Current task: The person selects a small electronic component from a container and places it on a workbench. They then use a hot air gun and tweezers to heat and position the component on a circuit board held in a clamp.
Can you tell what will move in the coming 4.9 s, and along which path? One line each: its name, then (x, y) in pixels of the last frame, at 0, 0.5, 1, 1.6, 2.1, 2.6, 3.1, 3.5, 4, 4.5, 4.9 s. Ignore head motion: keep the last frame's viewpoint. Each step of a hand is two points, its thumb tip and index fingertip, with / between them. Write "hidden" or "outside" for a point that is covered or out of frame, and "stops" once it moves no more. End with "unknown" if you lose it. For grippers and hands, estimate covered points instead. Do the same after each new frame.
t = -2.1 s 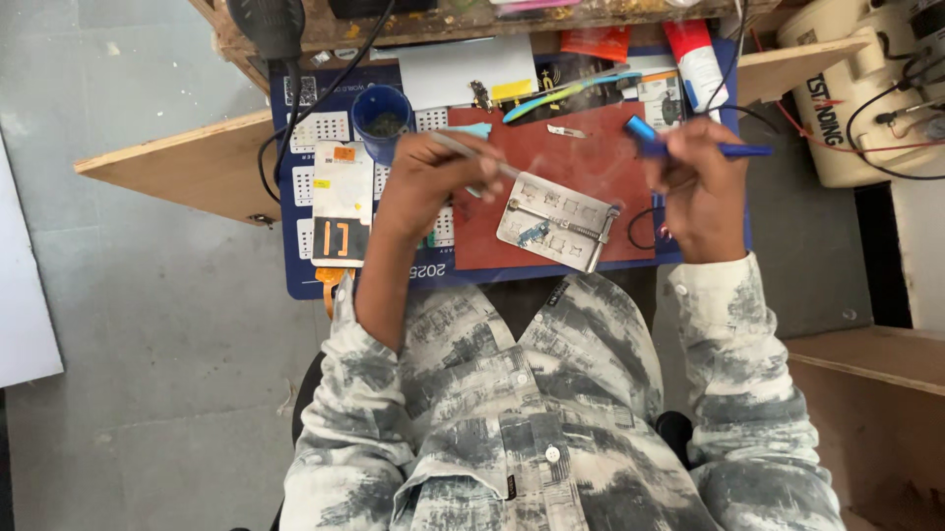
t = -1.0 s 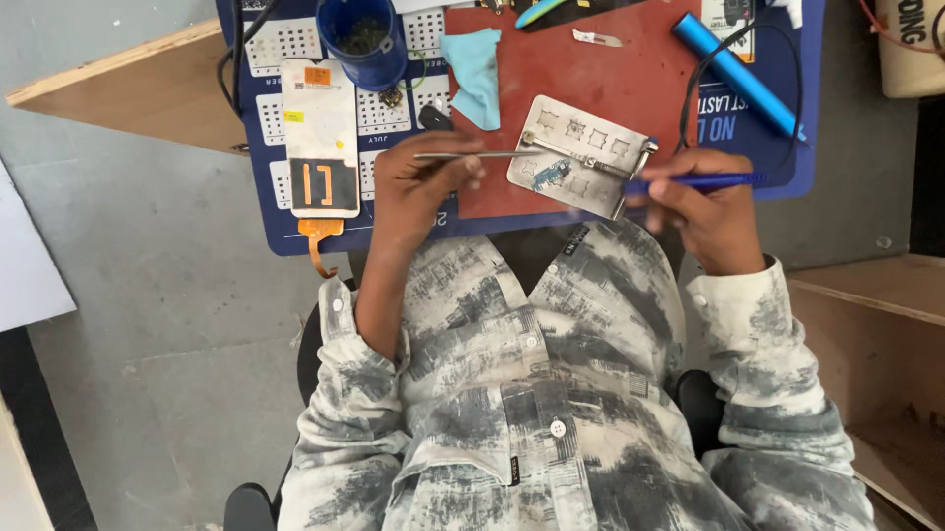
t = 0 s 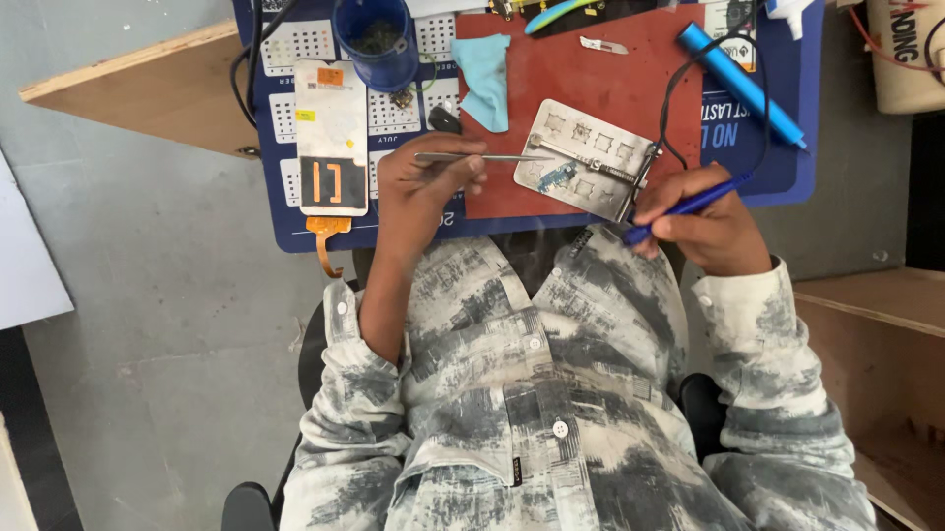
metal tweezers: (480, 158) (488, 170) (496, 179) (502, 183) (497, 183) (490, 175) (489, 179) (492, 198) (487, 197) (478, 198) (462, 203)
blue soldering iron: (672, 212) (670, 179) (660, 191) (663, 185) (657, 181) (676, 193) (676, 190) (684, 195) (682, 201) (722, 176) outside
left hand: (476, 163)/(479, 150) (484, 169)/(489, 160) (493, 179)/(498, 174) (495, 179)/(499, 174) (491, 181)/(496, 176) (490, 176)/(495, 172) (491, 180)/(495, 172) (486, 192)/(491, 187) (482, 192)/(487, 187) (470, 194)/(473, 187) (455, 201)/(458, 194)
right hand: (649, 223)/(639, 216) (649, 185)/(647, 182) (658, 206)/(655, 202) (657, 202)/(653, 199) (655, 200)/(652, 195) (665, 197)/(665, 190) (668, 193)/(666, 186) (675, 212)/(672, 197) (671, 222)/(674, 207) (705, 178)/(702, 183) (912, 128)/(942, 117)

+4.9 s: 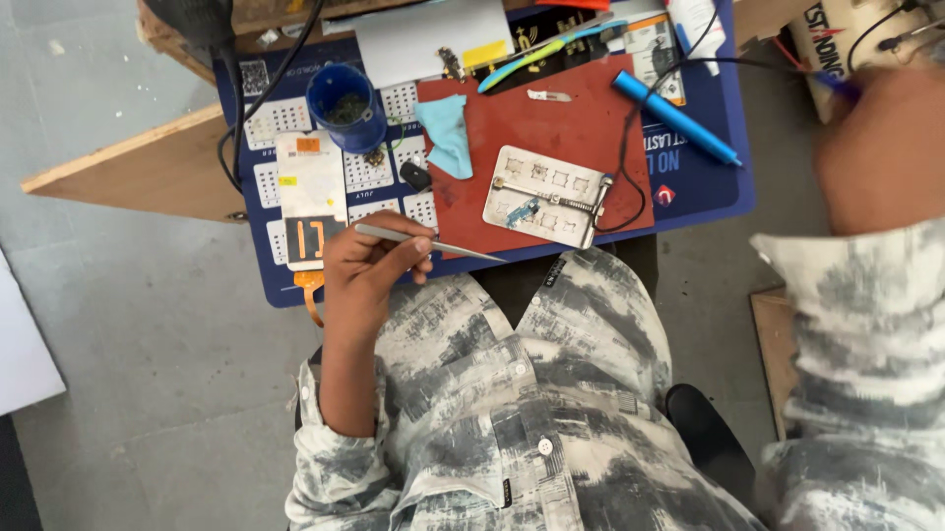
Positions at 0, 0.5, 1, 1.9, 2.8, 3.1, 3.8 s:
metal tweezers: (428, 243) (395, 253) (357, 277) (360, 268) stops
blue soldering iron: (845, 89) hidden hidden hidden outside outside outside
left hand: (422, 243)/(424, 236) (383, 256)/(383, 247) (346, 277)/(347, 269) (349, 270)/(350, 262) stops

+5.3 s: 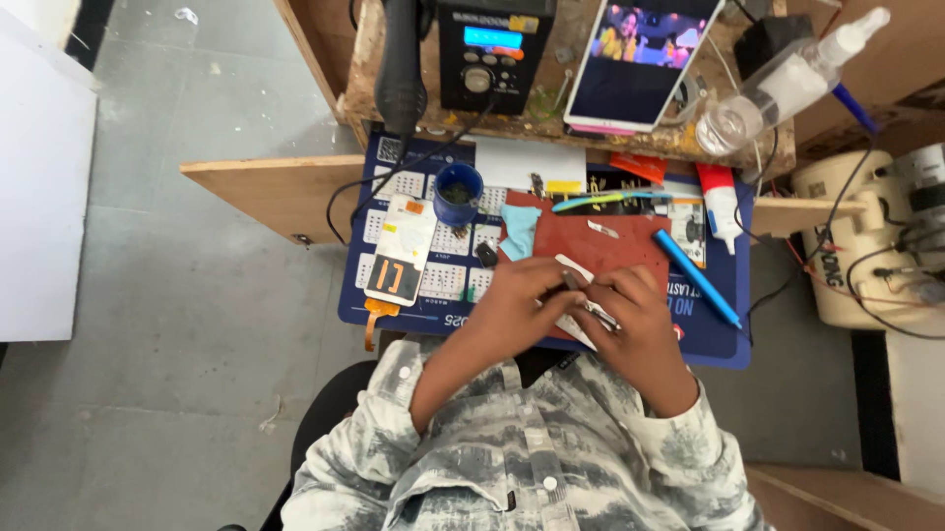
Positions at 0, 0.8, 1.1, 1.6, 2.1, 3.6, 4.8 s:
metal tweezers: (594, 307) (666, 334) stops
left hand: (582, 297)/(577, 288) (493, 115)/(465, 92) (482, 97)/(460, 82) stops
right hand: (572, 310)/(581, 286) (643, 330)/(660, 328) stops

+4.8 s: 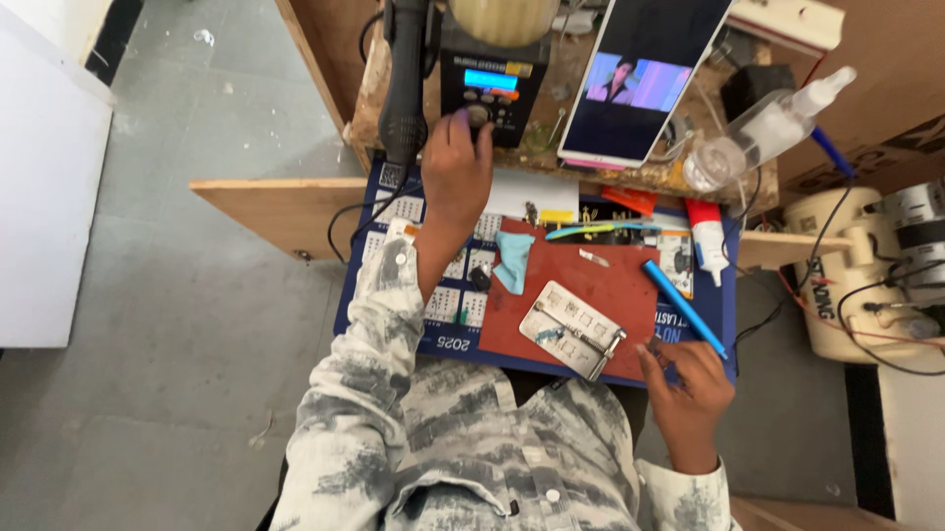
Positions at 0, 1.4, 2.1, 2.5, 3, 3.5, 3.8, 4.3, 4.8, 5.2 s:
metal tweezers: (660, 358) (660, 360) (666, 358) (676, 360) (708, 366) (526, 388) (532, 370) (515, 368) (692, 366) (624, 366)
black hot air gun: (405, 74) (415, 47) (318, 41) (343, 202) (369, 370) (511, 392) (508, 389) (501, 383) (464, 310) (449, 318)
left hand: (489, 126)/(466, 110) (430, 104)/(397, 87) (351, 88)/(308, 73) unknown
right hand: (642, 348)/(657, 347) (651, 356)/(659, 347) (654, 351)/(662, 340) (657, 342)/(668, 337) (691, 345)/(686, 336) (520, 407)/(533, 418) (526, 396)/(543, 414) (503, 395)/(526, 411) (700, 395)/(657, 368) (615, 358)/(606, 353)

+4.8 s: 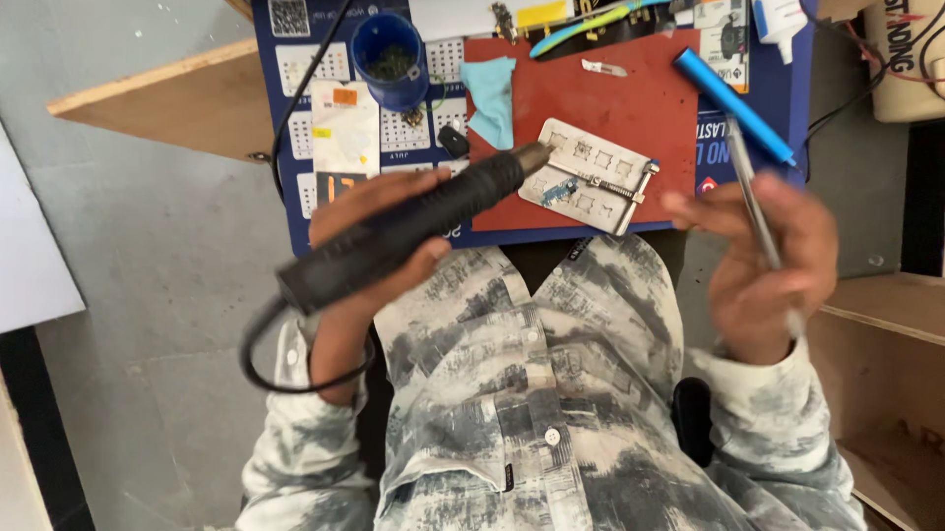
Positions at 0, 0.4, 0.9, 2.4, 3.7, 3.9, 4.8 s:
metal tweezers: (759, 221) (655, 215) (623, 233) (631, 234) (632, 241) (653, 231) (655, 219)
black hot air gun: (406, 226) (404, 221) (408, 196) (398, 194) (397, 195) (395, 194) (417, 194)
left hand: (449, 241)/(426, 180) (424, 232)/(417, 191) (411, 214)/(418, 172) (400, 209)/(407, 168) (400, 211)/(407, 170) (400, 210)/(405, 169) (433, 210)/(435, 169)
right hand: (772, 268)/(703, 226) (642, 207)/(629, 201) (597, 227)/(610, 225) (608, 224)/(621, 224) (606, 229)/(621, 232) (622, 221)/(639, 221) (620, 212)/(628, 209)

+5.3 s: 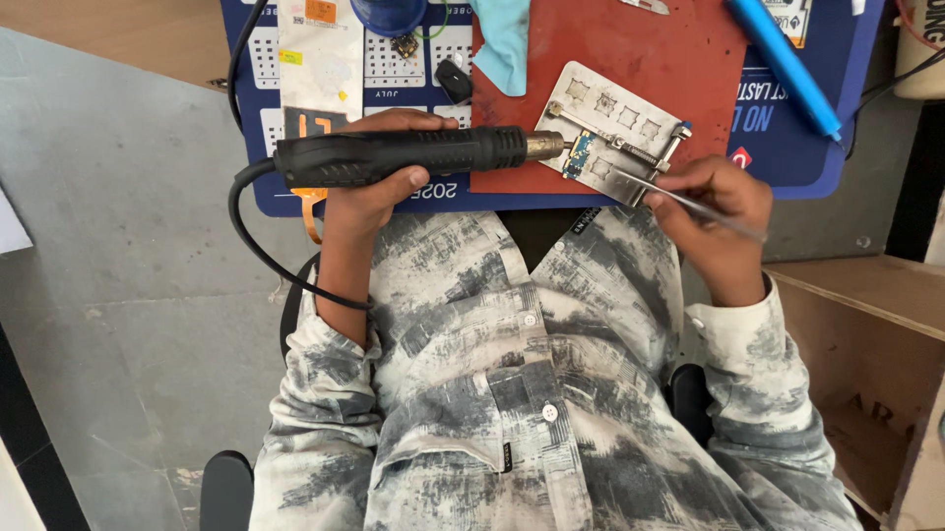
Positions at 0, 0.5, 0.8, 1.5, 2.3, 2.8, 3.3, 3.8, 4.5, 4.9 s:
metal tweezers: (687, 202) (642, 218) (641, 218) (628, 212) (672, 202) (657, 221) (640, 223) (640, 221) (629, 236) (632, 240)
black hot air gun: (411, 153) (410, 153) (410, 153) (408, 155) (403, 152) (408, 155) (410, 158) (413, 157) (400, 104) (443, 71)
left hand: (429, 172)/(431, 124) (429, 172)/(433, 124) (427, 175)/(432, 124) (425, 177)/(429, 127) (410, 168)/(412, 119) (425, 174)/(425, 127) (428, 178)/(427, 131) (433, 178)/(437, 130) (446, 125)/(456, 99) (420, 74)/(465, 59)
right hand: (652, 194)/(661, 186) (625, 213)/(622, 204) (624, 216)/(620, 203) (612, 207)/(611, 201) (649, 189)/(657, 188) (637, 211)/(648, 204) (616, 208)/(634, 210) (617, 207)/(629, 209) (610, 225)/(622, 224) (611, 224)/(623, 226)

